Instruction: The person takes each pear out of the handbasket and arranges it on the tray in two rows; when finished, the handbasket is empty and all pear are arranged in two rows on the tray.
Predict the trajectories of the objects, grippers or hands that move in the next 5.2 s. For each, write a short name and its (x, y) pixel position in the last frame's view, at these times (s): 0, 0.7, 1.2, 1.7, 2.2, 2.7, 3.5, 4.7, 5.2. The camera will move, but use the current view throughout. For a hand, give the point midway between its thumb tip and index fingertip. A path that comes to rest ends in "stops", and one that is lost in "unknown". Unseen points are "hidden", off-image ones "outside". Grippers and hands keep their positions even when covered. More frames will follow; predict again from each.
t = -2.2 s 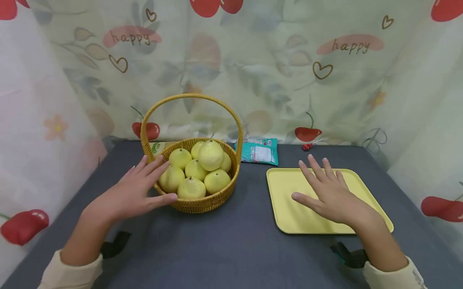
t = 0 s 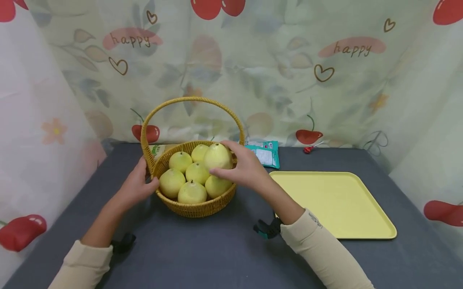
yellow-green pear: (218, 159) (245, 161) (266, 161) (279, 166) (280, 172) stops
yellow-green pear: (218, 185) (218, 185) (218, 185) (218, 185) (218, 185) (218, 185) (218, 185) (217, 181) (219, 176)
right hand: (216, 156) (242, 158) (265, 157) (277, 163) (277, 169) (274, 166) (219, 178) (213, 177) (216, 170)

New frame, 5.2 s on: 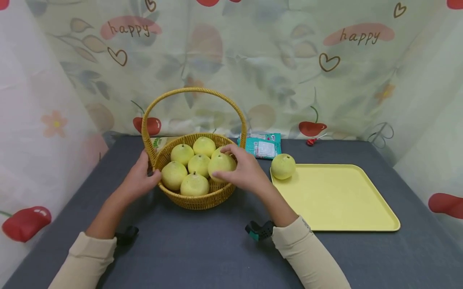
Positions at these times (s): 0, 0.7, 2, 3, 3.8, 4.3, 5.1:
yellow-green pear: (221, 168) (236, 159) (289, 142) (313, 149) (310, 165) stops
right hand: (218, 162) (231, 152) (287, 134) (311, 140) (308, 156) stops

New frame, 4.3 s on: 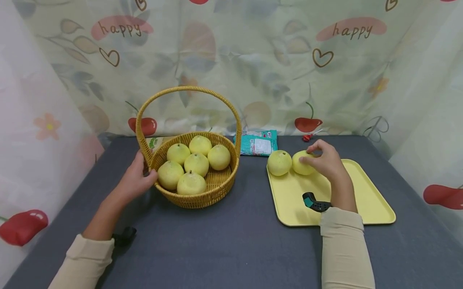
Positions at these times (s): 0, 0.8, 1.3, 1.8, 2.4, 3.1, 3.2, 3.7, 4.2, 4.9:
yellow-green pear: (192, 185) (192, 185) (192, 185) (192, 185) (192, 185) (190, 185) (191, 184) (192, 184) (193, 180) (201, 173)
right hand: (303, 155) (303, 153) (297, 142) (261, 146) (204, 175) (192, 180) (192, 180) (193, 179) (194, 173) (203, 166)

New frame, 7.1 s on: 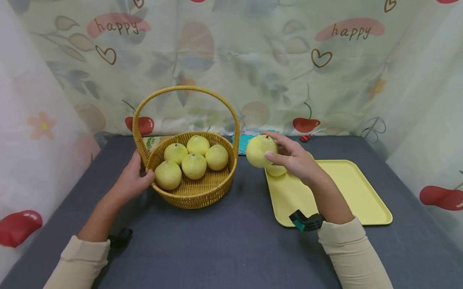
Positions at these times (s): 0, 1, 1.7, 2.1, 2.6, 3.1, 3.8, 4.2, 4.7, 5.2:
yellow-green pear: (261, 152) (309, 135) (334, 141) (332, 152) (328, 162) stops
right hand: (262, 144) (310, 128) (335, 132) (332, 144) (326, 154) (325, 154) (327, 149) (317, 139) (261, 161) (216, 154)

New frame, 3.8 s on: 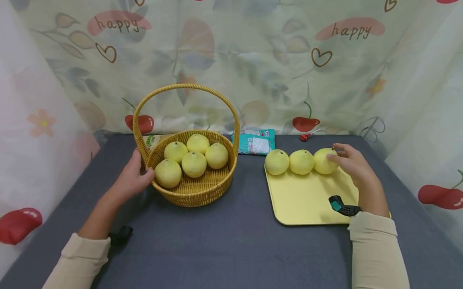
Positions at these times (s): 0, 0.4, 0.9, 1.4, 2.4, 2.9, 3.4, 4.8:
yellow-green pear: (216, 156) (216, 156) (216, 156) (216, 156) (214, 156) (213, 150) (212, 150) (237, 167)
right hand: (326, 148) (316, 138) (261, 160) (216, 152) (208, 149) (207, 150) (206, 149) (234, 167)

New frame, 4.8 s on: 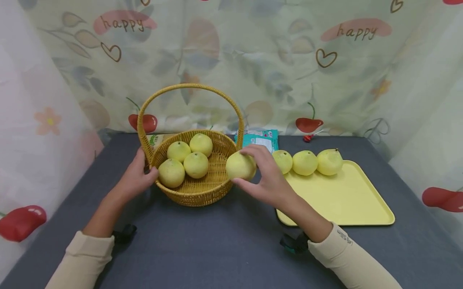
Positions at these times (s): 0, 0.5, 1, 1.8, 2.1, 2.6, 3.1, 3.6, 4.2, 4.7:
yellow-green pear: (241, 167) (266, 158) (310, 138) (356, 141) (361, 148) (358, 157) (357, 160) stops
right hand: (238, 167) (264, 158) (308, 136) (353, 135) (358, 142) (355, 152) (353, 155) (352, 158) (353, 159) (360, 159)

